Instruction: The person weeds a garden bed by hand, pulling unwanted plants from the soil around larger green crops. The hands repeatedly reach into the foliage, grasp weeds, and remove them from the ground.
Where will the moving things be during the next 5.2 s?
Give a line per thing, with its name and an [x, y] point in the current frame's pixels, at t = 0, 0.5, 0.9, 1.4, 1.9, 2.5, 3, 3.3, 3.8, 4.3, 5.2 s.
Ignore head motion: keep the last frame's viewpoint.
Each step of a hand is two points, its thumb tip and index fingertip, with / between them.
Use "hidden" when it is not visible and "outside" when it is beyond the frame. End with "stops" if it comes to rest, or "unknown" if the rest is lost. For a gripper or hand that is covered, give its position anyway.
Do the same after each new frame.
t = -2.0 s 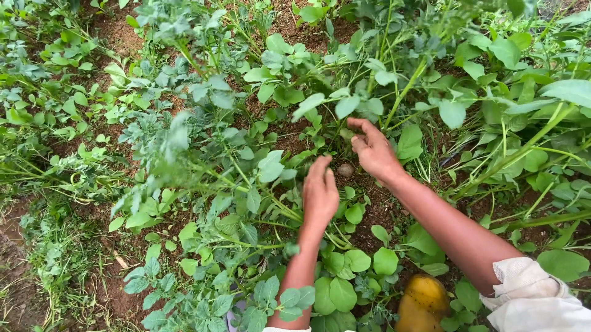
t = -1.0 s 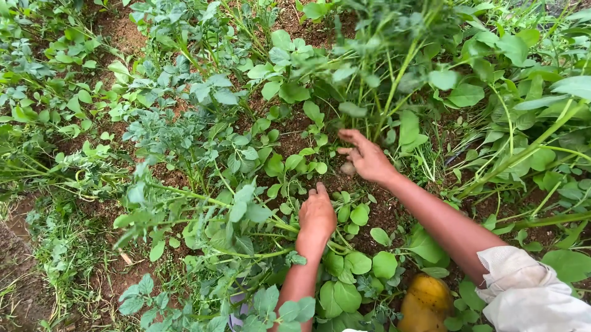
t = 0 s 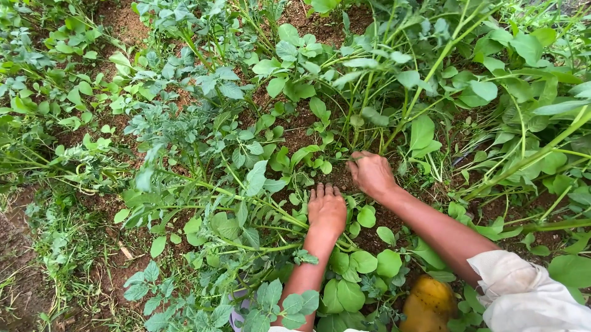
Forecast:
left hand: [334, 209]/[335, 193] [335, 206]/[336, 184] [332, 192]/[331, 169] [327, 194]/[325, 173] [324, 191]/[327, 164] [321, 193]/[321, 163] [318, 197]/[318, 165] [318, 196]/[319, 164] [319, 196]/[318, 165] [320, 196]/[318, 165] [313, 195]/[316, 163]
right hand: [349, 167]/[351, 171] [342, 165]/[343, 165] [345, 156]/[344, 157] [337, 158]/[338, 157] [338, 150]/[339, 148] [333, 157]/[336, 152] [336, 147]/[339, 144] [331, 153]/[335, 149] [335, 152]/[336, 150] [336, 147]/[336, 143] [331, 157]/[329, 154]

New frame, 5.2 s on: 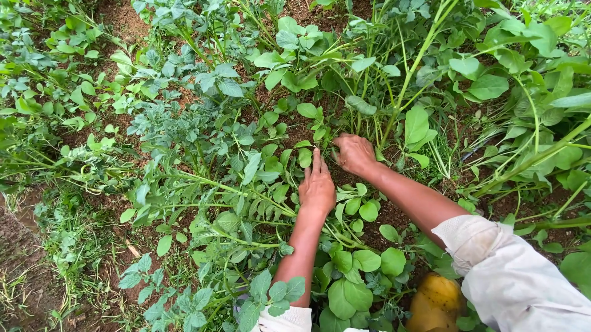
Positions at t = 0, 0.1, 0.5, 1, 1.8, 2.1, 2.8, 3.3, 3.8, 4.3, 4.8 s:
bunch of small green weeds: hidden hidden [326, 136] [326, 136] [327, 137] [326, 138] [326, 139] [326, 140] [328, 140] [334, 143] [334, 151]
left hand: [318, 194]/[321, 162] [318, 194]/[321, 162] [315, 192]/[318, 159] [317, 193]/[318, 158] [317, 193]/[321, 161] [317, 193]/[321, 160] [318, 193]/[321, 161] [318, 193]/[321, 162] [317, 194]/[321, 163] [321, 202]/[332, 186] [318, 201]/[320, 174]

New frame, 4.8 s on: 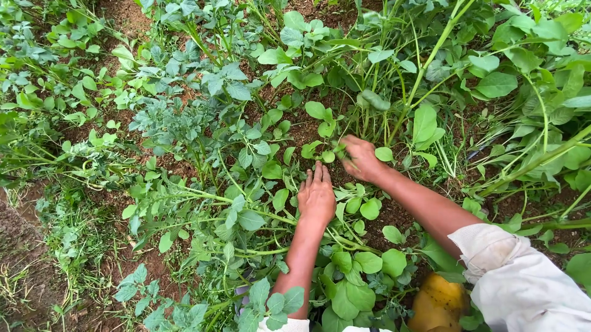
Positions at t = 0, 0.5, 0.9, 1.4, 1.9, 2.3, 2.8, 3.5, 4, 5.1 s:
bunch of small green weeds: [338, 148] [339, 155] [337, 162] [335, 168] [336, 173] [347, 148] [344, 143] [343, 137] [346, 137] [351, 137]
left hand: [322, 199]/[324, 172] [321, 200]/[325, 176] [321, 202]/[325, 182] [323, 202]/[324, 182] [323, 205]/[324, 185] stops
right hand: [341, 155]/[338, 150] [347, 162]/[339, 153] [344, 166]/[337, 157] [340, 171]/[336, 161] [350, 181]/[335, 171] [350, 163]/[346, 148] [356, 153]/[347, 144] [350, 154]/[350, 138] [351, 150]/[354, 131] [353, 155]/[356, 139]

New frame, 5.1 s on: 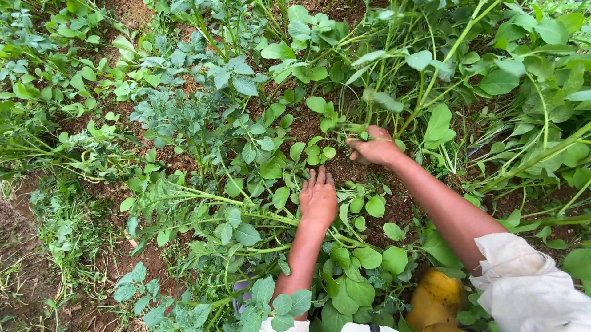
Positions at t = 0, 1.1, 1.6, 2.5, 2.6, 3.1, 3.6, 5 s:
bunch of small green weeds: [355, 132] [366, 160] [365, 176] [366, 168] [367, 171] [365, 167] [364, 176] [360, 140]
left hand: [321, 201]/[330, 179] [345, 211]/[374, 209] [355, 212]/[377, 208] [360, 218]/[377, 212] [361, 218]/[377, 212] [360, 220]/[377, 211] [358, 226]/[376, 213] [345, 207]/[366, 191]
right hand: [357, 149]/[359, 134] [377, 174]/[380, 167] [375, 186]/[374, 164] [383, 178]/[385, 172] [383, 180]/[387, 174] [382, 173]/[385, 171] [376, 178]/[373, 178] [368, 155]/[367, 140]

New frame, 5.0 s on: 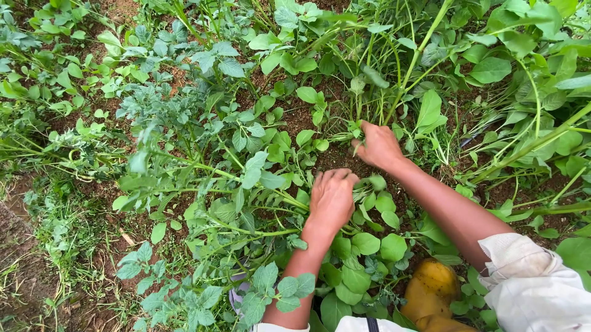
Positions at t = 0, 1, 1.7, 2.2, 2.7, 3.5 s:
bunch of small green weeds: [351, 132] [356, 153] [453, 142] [457, 122] [418, 137] [440, 132]
left hand: [336, 200]/[357, 184] [342, 197]/[350, 171] [424, 207]/[433, 192] [418, 157]/[425, 135] [395, 176]/[387, 155] [400, 202]/[416, 171]
right hand: [359, 148]/[358, 132] [362, 171]/[364, 162] [450, 160]/[464, 160] [427, 153]/[475, 118] [411, 167]/[432, 140] [427, 162]/[447, 141]

